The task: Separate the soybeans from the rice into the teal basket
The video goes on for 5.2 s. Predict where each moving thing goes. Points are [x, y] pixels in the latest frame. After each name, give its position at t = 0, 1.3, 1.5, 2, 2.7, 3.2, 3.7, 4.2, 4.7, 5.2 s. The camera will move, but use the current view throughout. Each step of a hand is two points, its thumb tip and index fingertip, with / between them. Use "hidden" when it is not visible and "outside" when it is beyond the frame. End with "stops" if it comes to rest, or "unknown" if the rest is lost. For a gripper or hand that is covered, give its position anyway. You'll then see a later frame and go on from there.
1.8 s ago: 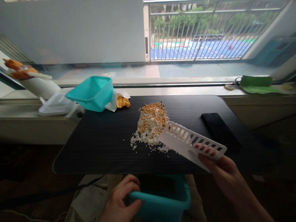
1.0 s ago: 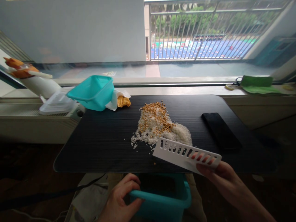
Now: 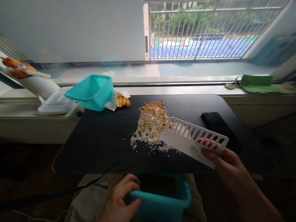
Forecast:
white slotted plastic divider: [193, 141] [178, 166] [185, 153] [193, 140] [186, 142] [180, 145] [176, 150] [177, 161] [180, 134] [186, 144]
teal plastic basket: [160, 197] [159, 197] [158, 198] [158, 197] [158, 197] [159, 197] [158, 197] [152, 195] [153, 194] [159, 197]
left hand: [136, 197]/[140, 199] [136, 196]/[139, 199] [136, 197]/[139, 200] [135, 196]/[138, 199] [135, 196]/[138, 199] [134, 197]/[138, 199] [134, 197]/[138, 198] [133, 192]/[133, 198] [132, 193]/[134, 197] [135, 196]/[139, 198]
right hand: [202, 147]/[197, 141] [193, 169]/[184, 164] [196, 160]/[189, 154] [200, 147]/[197, 141] [195, 149]/[191, 142] [191, 152]/[186, 145] [187, 156]/[181, 150] [190, 165]/[182, 160] [188, 140]/[185, 134] [196, 151]/[191, 145]

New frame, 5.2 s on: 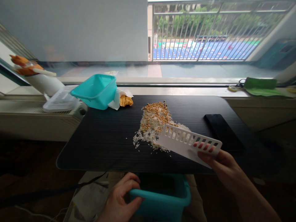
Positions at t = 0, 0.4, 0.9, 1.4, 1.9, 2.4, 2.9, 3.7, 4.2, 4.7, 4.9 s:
white slotted plastic divider: [189, 144] [192, 151] [183, 145] [169, 151] [182, 146] [183, 140] [169, 145] [177, 148] [196, 137] [193, 139] [195, 141]
teal plastic basket: [160, 197] [161, 197] [160, 196] [151, 194] [152, 194] [157, 196] [150, 194] [154, 195] [159, 196] stops
left hand: [136, 195]/[140, 197] [137, 196]/[141, 198] [136, 197]/[140, 198] [131, 192]/[132, 195] [132, 192]/[133, 195] [135, 194]/[137, 197] [130, 193]/[131, 195] [133, 193]/[135, 196] [136, 195]/[139, 198] stops
right hand: [199, 152]/[194, 146] [203, 156]/[197, 151] [193, 151]/[188, 144] [179, 157]/[172, 153] [191, 154]/[186, 148] [192, 145]/[188, 140] [179, 152]/[174, 147] [185, 157]/[181, 150] [201, 145]/[198, 139] [200, 147]/[197, 142] [202, 148]/[199, 142]

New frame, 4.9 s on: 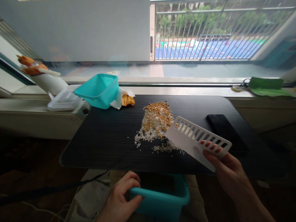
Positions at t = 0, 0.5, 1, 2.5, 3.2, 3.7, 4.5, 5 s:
white slotted plastic divider: [197, 142] [194, 143] [192, 141] [150, 143] [195, 147] [189, 145] [189, 148] [186, 150]
teal plastic basket: [160, 195] [160, 196] [160, 196] [144, 190] [156, 195] [161, 197] stops
left hand: [137, 193]/[140, 196] [137, 194]/[140, 197] [137, 194]/[140, 196] [125, 188]/[126, 191] [135, 192]/[137, 197] [138, 195]/[141, 198] stops
right hand: [204, 148]/[201, 142] [202, 150]/[199, 143] [200, 148]/[196, 141] [161, 149]/[154, 146] [206, 156]/[200, 149] [200, 151]/[196, 144] [199, 155]/[195, 149] [198, 157]/[193, 151]

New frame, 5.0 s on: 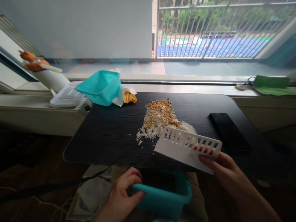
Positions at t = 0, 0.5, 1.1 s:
white slotted plastic divider: [188, 148] [173, 150] [192, 141]
teal plastic basket: [162, 193] [155, 191] [162, 192]
left hand: [139, 191]/[142, 193] [135, 188]/[136, 191] [139, 191]/[142, 193]
right hand: [201, 155]/[196, 149] [186, 156]/[180, 152] [199, 149]/[196, 142]

